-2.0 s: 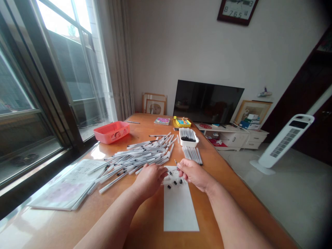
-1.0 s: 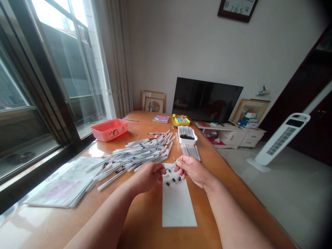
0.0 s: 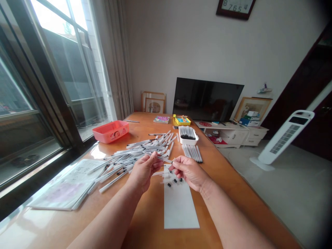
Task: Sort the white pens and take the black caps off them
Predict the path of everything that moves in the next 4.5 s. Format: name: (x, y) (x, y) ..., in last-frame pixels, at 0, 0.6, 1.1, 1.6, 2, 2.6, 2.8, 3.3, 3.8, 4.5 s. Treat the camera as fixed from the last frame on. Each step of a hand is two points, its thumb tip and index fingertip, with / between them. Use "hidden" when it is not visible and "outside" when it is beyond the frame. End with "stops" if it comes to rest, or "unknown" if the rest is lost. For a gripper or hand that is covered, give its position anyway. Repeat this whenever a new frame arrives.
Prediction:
white pen: (164, 160) (161, 161) (133, 150) hidden hidden hidden hidden hidden hidden hidden
white pen: hidden hidden hidden hidden hidden hidden (163, 167) (165, 166) (171, 162) (173, 162)
left hand: (158, 152)/(158, 157) (156, 152)/(153, 160) (138, 144)/(141, 150) (164, 168)/(160, 173) (165, 174)/(162, 178) (149, 168)/(151, 168) (150, 168)/(151, 171) (154, 169)/(155, 171) (162, 167)/(162, 168) (172, 165)/(166, 172)
right hand: (174, 162)/(174, 165) (171, 170)/(169, 168) (179, 170)/(178, 173) (183, 169)/(181, 170) (177, 169)/(173, 165) (172, 167)/(168, 167) (174, 167)/(169, 166) (178, 165)/(173, 162) (178, 154)/(178, 163) (178, 153)/(178, 163)

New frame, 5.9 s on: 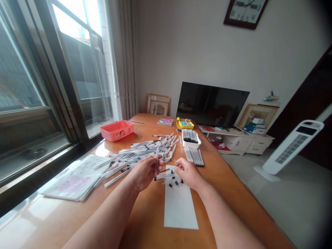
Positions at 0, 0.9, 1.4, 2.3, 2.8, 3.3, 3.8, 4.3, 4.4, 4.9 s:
white pen: (157, 165) (158, 156) (160, 159) (161, 160) (162, 160) (162, 160) (162, 162) (162, 164) (161, 163) (137, 152)
left hand: (158, 157)/(162, 157) (160, 154)/(158, 155) (157, 153)/(153, 159) (158, 152)/(154, 158) (158, 152)/(153, 159) (159, 153)/(153, 159) (160, 154)/(154, 160) (158, 154)/(151, 161) (157, 154)/(151, 161) (146, 147)/(144, 153)
right hand: (175, 168)/(175, 167) (170, 165)/(170, 173) (169, 166)/(170, 170) (169, 164)/(170, 170) (170, 164)/(170, 167) (170, 164)/(170, 171) (169, 169)/(170, 171) (174, 172)/(175, 172) (176, 173)/(174, 171) (179, 170)/(178, 172)

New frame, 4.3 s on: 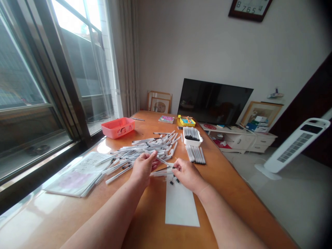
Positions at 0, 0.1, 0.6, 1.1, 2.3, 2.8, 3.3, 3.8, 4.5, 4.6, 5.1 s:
thin pen refill: hidden hidden hidden (180, 164) (182, 163) (185, 167) (187, 168) hidden hidden hidden hidden
white pen: (162, 161) (162, 161) (137, 149) hidden hidden hidden hidden hidden hidden hidden hidden
white pen: hidden hidden hidden hidden (164, 161) (178, 158) (179, 158) (184, 156) (189, 155) (189, 155) (173, 158)
left hand: (159, 151)/(152, 158) (158, 151)/(151, 158) (147, 144)/(145, 150) (165, 165)/(166, 166) (155, 163)/(155, 166) (167, 163)/(166, 163) (170, 164)/(170, 164) (175, 165)/(167, 172) (167, 163)/(162, 171) (165, 165)/(163, 170) (169, 156)/(169, 153)
right hand: (175, 170)/(176, 170) (177, 171)/(175, 169) (180, 168)/(179, 169) (187, 166)/(182, 164) (185, 159)/(182, 161) (190, 149)/(188, 157) (195, 146)/(192, 154) (186, 148)/(182, 156) (188, 149)/(184, 156) (189, 149)/(185, 156) (176, 161)/(177, 167)

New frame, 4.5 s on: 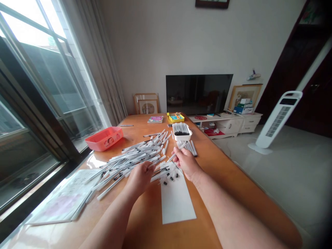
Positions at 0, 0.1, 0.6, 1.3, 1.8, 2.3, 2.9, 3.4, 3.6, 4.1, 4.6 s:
white pen: (176, 153) (176, 153) (160, 159) (154, 162) (156, 161) (156, 163) (156, 163) (157, 164) hidden hidden hidden
left hand: (156, 166)/(153, 174) (155, 167)/(155, 173) (154, 158)/(156, 155) (150, 158)/(148, 159) (150, 156)/(152, 157) (150, 157)/(151, 163) (152, 159)/(150, 166) (151, 159)/(150, 167) (150, 158)/(146, 173) (147, 158)/(145, 170) (148, 171)/(149, 170)
right hand: (174, 147)/(173, 155) (175, 147)/(174, 154) (164, 161)/(166, 167) (159, 166)/(160, 175) (163, 166)/(161, 169) (162, 167)/(161, 169) stops

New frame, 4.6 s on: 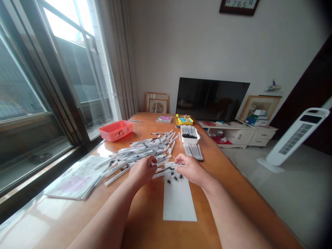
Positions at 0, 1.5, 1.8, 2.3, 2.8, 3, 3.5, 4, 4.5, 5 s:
white pen barrel: (159, 175) hidden (167, 181) (151, 174) stops
black pen cap: hidden hidden hidden (172, 189) (172, 189) (172, 189) (172, 189) (172, 189) (169, 190) (165, 190)
left hand: (155, 167)/(155, 165) (158, 173)/(161, 173) (169, 174)/(170, 172) (153, 164)/(155, 165) (152, 161)/(151, 164) (151, 159)/(149, 163) (152, 160)/(152, 163) (151, 161)/(151, 163) (149, 157)/(149, 159) (145, 153)/(144, 156)

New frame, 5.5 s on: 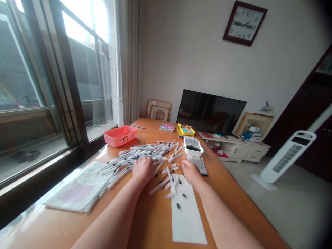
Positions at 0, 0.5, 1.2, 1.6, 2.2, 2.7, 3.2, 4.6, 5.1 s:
white pen: hidden (163, 162) (177, 162) (171, 162) (167, 165) (154, 157) (169, 164) stops
black pen cap: (178, 205) (178, 205) (178, 205) (178, 205) (178, 205) (178, 205) (172, 212) (169, 219) (169, 219)
left hand: (152, 163)/(152, 165) (157, 164)/(158, 166) (168, 160)/(166, 162) (167, 156)/(168, 155) (165, 154)/(164, 157) (154, 150)/(154, 152) (169, 157)/(170, 159) (163, 155)/(156, 163) (163, 156)/(160, 163)
right hand: (183, 164)/(179, 162) (184, 166)/(181, 165) (187, 159)/(187, 163) (177, 166)/(174, 170) (169, 170)/(171, 178) (171, 174)/(171, 173) (172, 167)/(168, 172) (180, 165)/(180, 169) (181, 165)/(181, 167)

